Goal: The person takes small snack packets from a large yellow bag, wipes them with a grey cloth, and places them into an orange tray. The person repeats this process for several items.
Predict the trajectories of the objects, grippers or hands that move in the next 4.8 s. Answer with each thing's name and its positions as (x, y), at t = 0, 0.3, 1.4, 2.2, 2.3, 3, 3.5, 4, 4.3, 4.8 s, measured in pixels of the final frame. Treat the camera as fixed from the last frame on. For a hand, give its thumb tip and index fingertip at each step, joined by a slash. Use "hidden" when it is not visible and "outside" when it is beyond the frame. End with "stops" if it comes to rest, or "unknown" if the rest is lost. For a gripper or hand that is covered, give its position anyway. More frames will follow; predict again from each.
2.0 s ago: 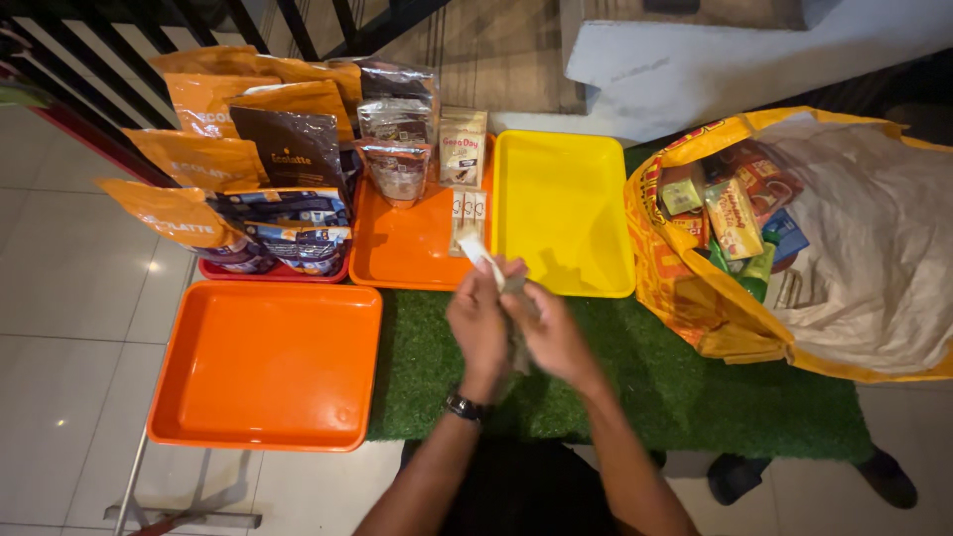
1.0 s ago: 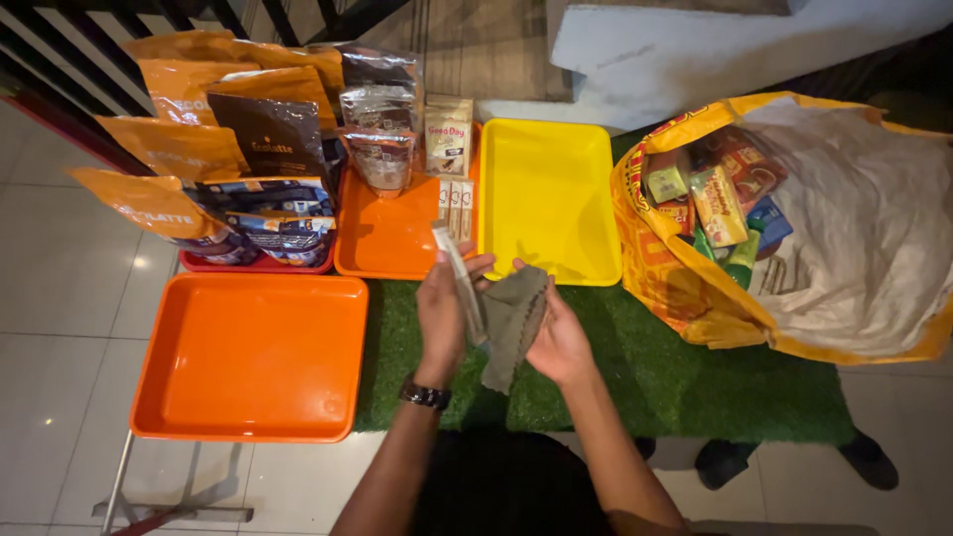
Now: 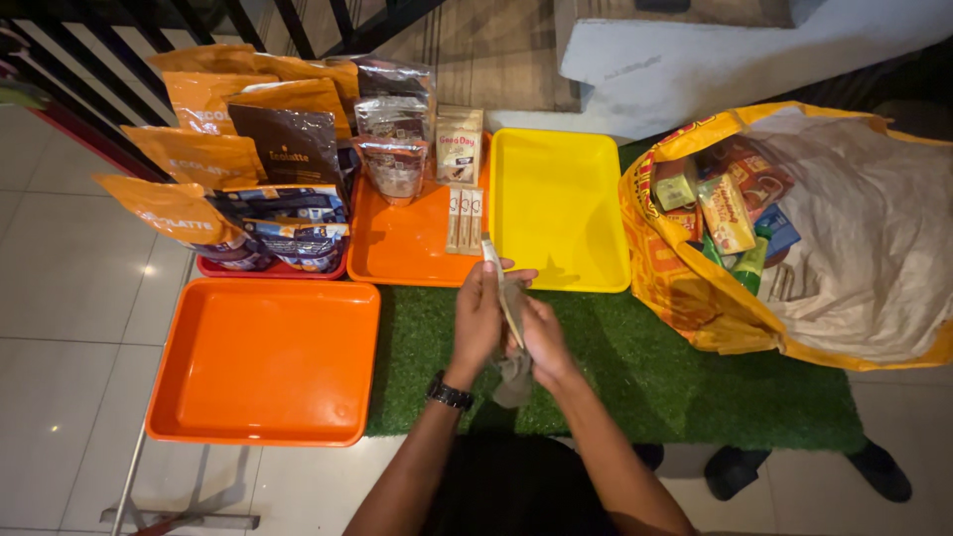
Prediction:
white and tan stick packet: (503, 292) (498, 282) (436, 269) (443, 238) (452, 242) (446, 235) (440, 236) (437, 227) (433, 222) (413, 238)
grey cloth: (514, 357) (512, 359) (492, 363) (499, 361) stops
left hand: (488, 265)/(513, 266) (485, 261)/(510, 262) (444, 260)/(444, 272) (455, 235)/(440, 236) (462, 240)/(445, 235) (435, 253)/(435, 224) (433, 247)/(429, 240) (430, 252)/(439, 258) (430, 243)/(421, 239) (391, 229)/(388, 230)
right hand: (512, 292)/(501, 315) (508, 304)/(495, 311) (474, 334)/(489, 307) (426, 351)/(394, 340) (425, 355)/(388, 336) (457, 237)/(450, 240) (448, 232)/(439, 226) (450, 196)/(450, 207) (448, 192)/(451, 188) (429, 242)/(422, 234)

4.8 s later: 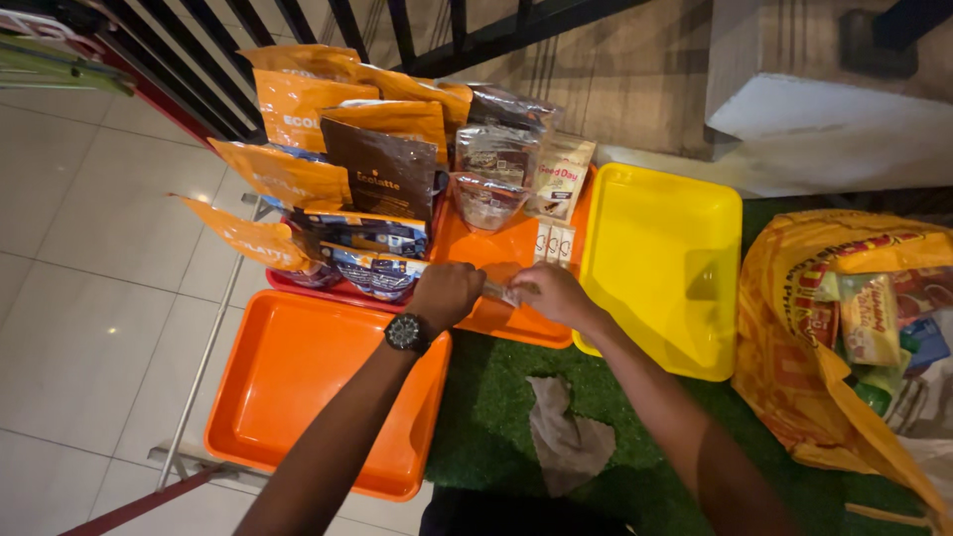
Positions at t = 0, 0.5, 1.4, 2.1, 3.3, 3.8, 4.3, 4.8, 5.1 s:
white and tan stick packet: (496, 292) (500, 295) (508, 257) (518, 247) (526, 247) stops
left hand: (476, 286)/(472, 284) (493, 305)/(479, 293) (500, 274)/(486, 269) (513, 272)/(515, 248) (517, 271)/(525, 241) (518, 271)/(527, 243) (520, 270)/(529, 242) (527, 262)/(531, 236) (511, 287)/(522, 278)
right hand: (511, 296)/(504, 284) (515, 308)/(505, 297) (540, 286)/(540, 253) (535, 287)/(537, 253) (532, 285)/(535, 253) (533, 287)/(535, 253) (532, 285)/(535, 253) (533, 282)/(533, 250) (556, 328)/(559, 293)

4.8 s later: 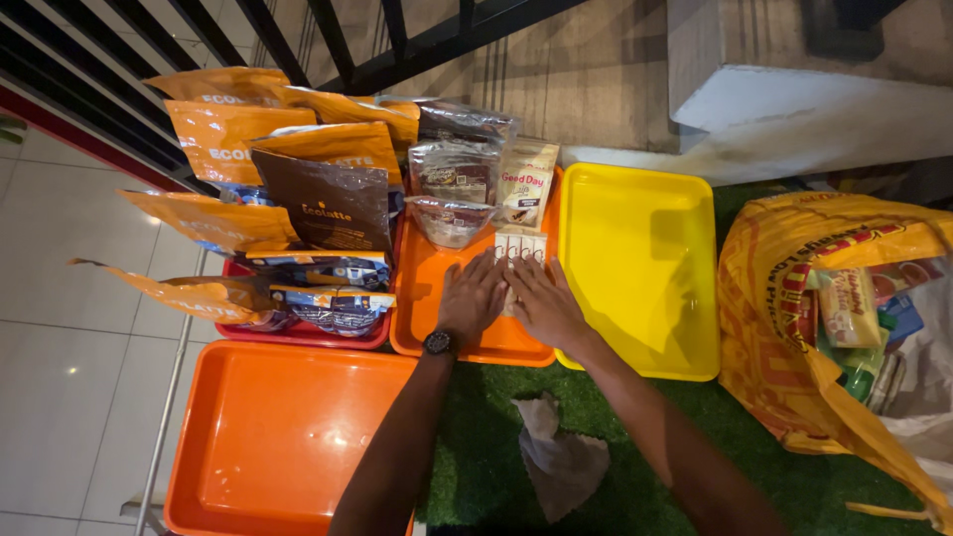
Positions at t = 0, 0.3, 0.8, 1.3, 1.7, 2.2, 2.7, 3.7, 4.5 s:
left hand: (501, 285)/(502, 257) (485, 324)/(497, 310) (481, 478)/(485, 429) (563, 500)/(570, 484) (584, 509)/(599, 496) outside outside outside (855, 445)/(835, 422)
right hand: (509, 305)/(506, 269) (537, 357)/(537, 319) (579, 458)/(580, 421) (673, 516)/(679, 477) outside outside outside (897, 445)/(896, 429) (914, 514)/(902, 509)

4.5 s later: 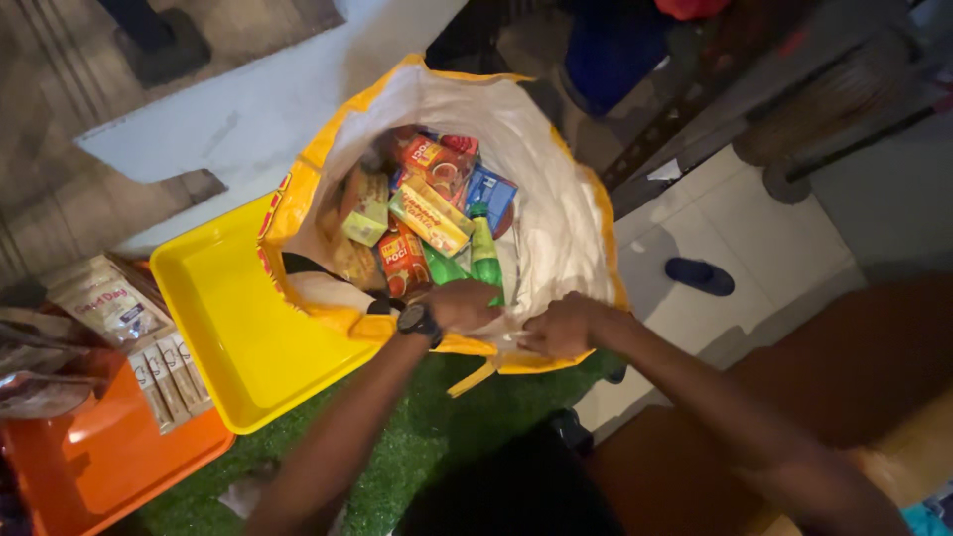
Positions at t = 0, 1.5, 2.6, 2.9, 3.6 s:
white and tan stick packet: hidden (517, 242) (476, 309) (492, 297) (515, 343)
left hand: (499, 315)/(493, 303) (502, 283)/(493, 275) (459, 274)/(462, 264) (450, 280)/(459, 259) (463, 370)/(464, 337)
right hand: (527, 348)/(542, 341) (531, 258)/(535, 252) (484, 329)/(478, 317) (510, 320)/(510, 288) (547, 360)/(536, 314)

